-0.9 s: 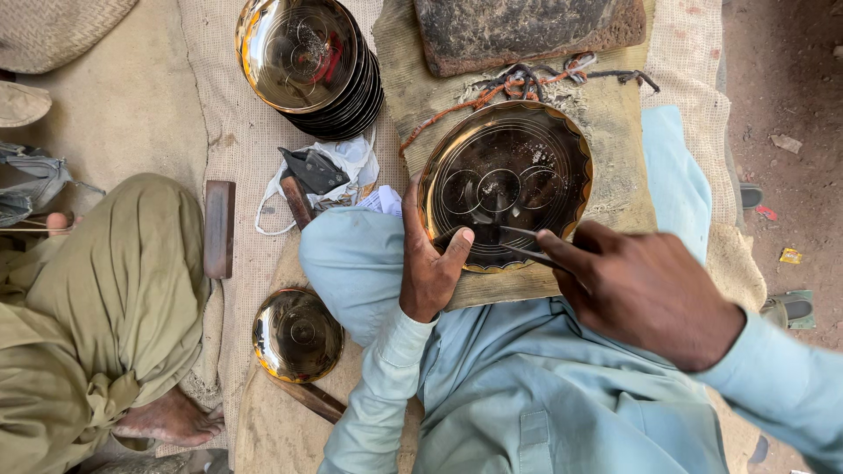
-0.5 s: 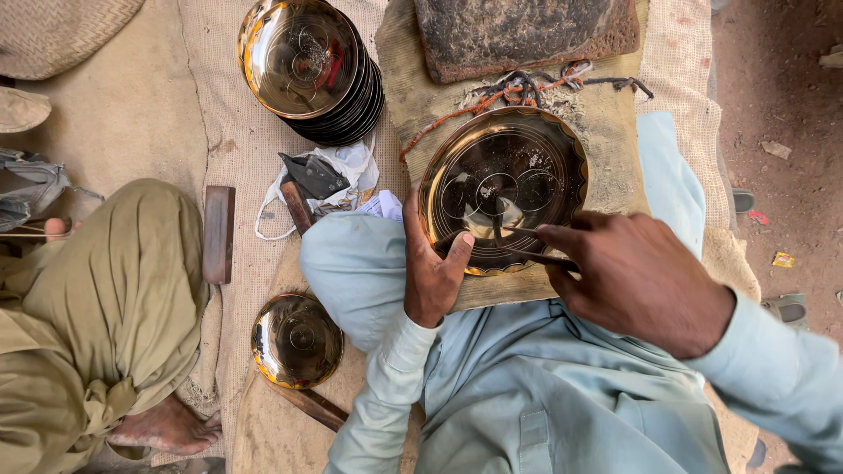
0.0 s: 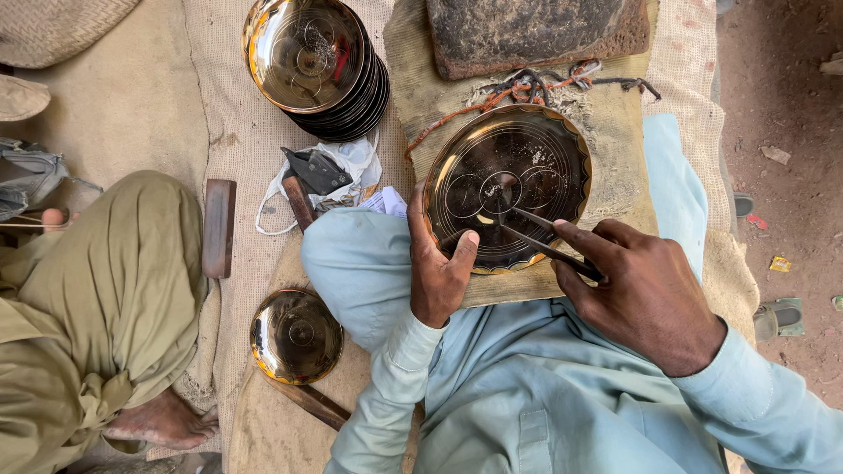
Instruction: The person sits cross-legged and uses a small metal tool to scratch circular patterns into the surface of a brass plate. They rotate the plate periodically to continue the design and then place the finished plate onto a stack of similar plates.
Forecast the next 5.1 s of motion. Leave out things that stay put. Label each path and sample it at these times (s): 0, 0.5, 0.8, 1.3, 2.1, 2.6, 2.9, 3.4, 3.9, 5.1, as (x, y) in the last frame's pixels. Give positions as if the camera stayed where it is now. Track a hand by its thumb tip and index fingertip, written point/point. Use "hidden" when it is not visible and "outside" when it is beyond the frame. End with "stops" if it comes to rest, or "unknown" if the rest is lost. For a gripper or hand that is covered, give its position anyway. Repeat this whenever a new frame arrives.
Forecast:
engraved brass plate: (507, 188) (515, 188) (508, 185) (499, 186) (507, 188) (502, 184) (494, 198) (515, 221) (551, 204) (551, 197)
metal divider compass: (551, 242) (529, 244) (514, 222) (506, 241) (538, 228) (516, 202) (534, 203) (675, 205) (679, 212) (599, 261)
left hand: (472, 235)/(426, 178) (471, 252)/(438, 177) (488, 254)/(441, 183) (477, 256)/(432, 182) (475, 261)/(432, 184) (475, 257)/(433, 179) (449, 225)/(442, 202) (450, 189)/(432, 195) (518, 286)/(513, 260) (565, 298)/(555, 261)
right hand: (560, 269)/(559, 226) (576, 294)/(525, 244) (539, 239)/(529, 222) (566, 294)/(544, 261) (560, 252)/(564, 239) (540, 211)/(567, 210) (567, 229)/(575, 215) (676, 239)/(701, 200) (673, 250)/(687, 214) (609, 295)/(599, 249)

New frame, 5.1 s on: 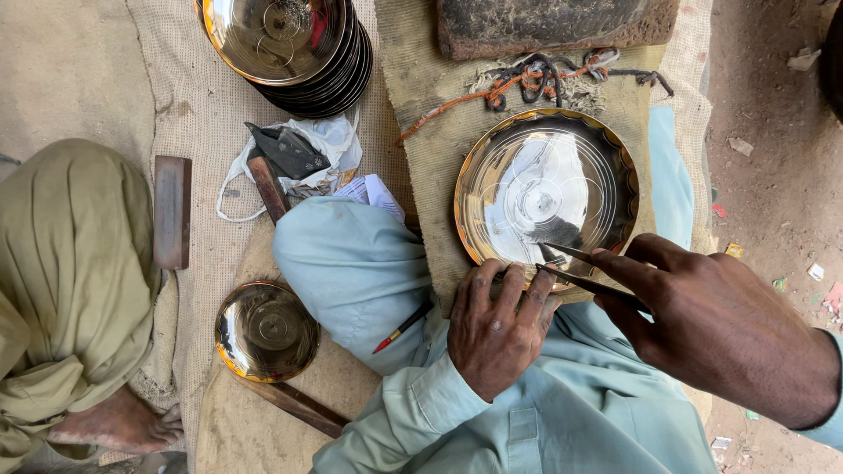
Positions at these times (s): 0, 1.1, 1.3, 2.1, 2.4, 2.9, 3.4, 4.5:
metal divider compass: (593, 273) (591, 252) (588, 250) (558, 226) (555, 225) (550, 222) (527, 231) (590, 225)
left hand: (553, 308)/(547, 270) (577, 307)/(548, 249) (576, 306)/(547, 248) (534, 296)/(524, 265) (518, 287)/(512, 269) (520, 286)/(511, 271) (522, 283)/(513, 267) (559, 291)/(544, 238)
right hand: (603, 310)/(593, 259) (606, 274)/(599, 241) (602, 274)/(596, 240) (617, 235)/(592, 211) (594, 220)/(592, 207) (589, 246)/(597, 204) (551, 237)/(565, 211) (605, 251)/(606, 229)

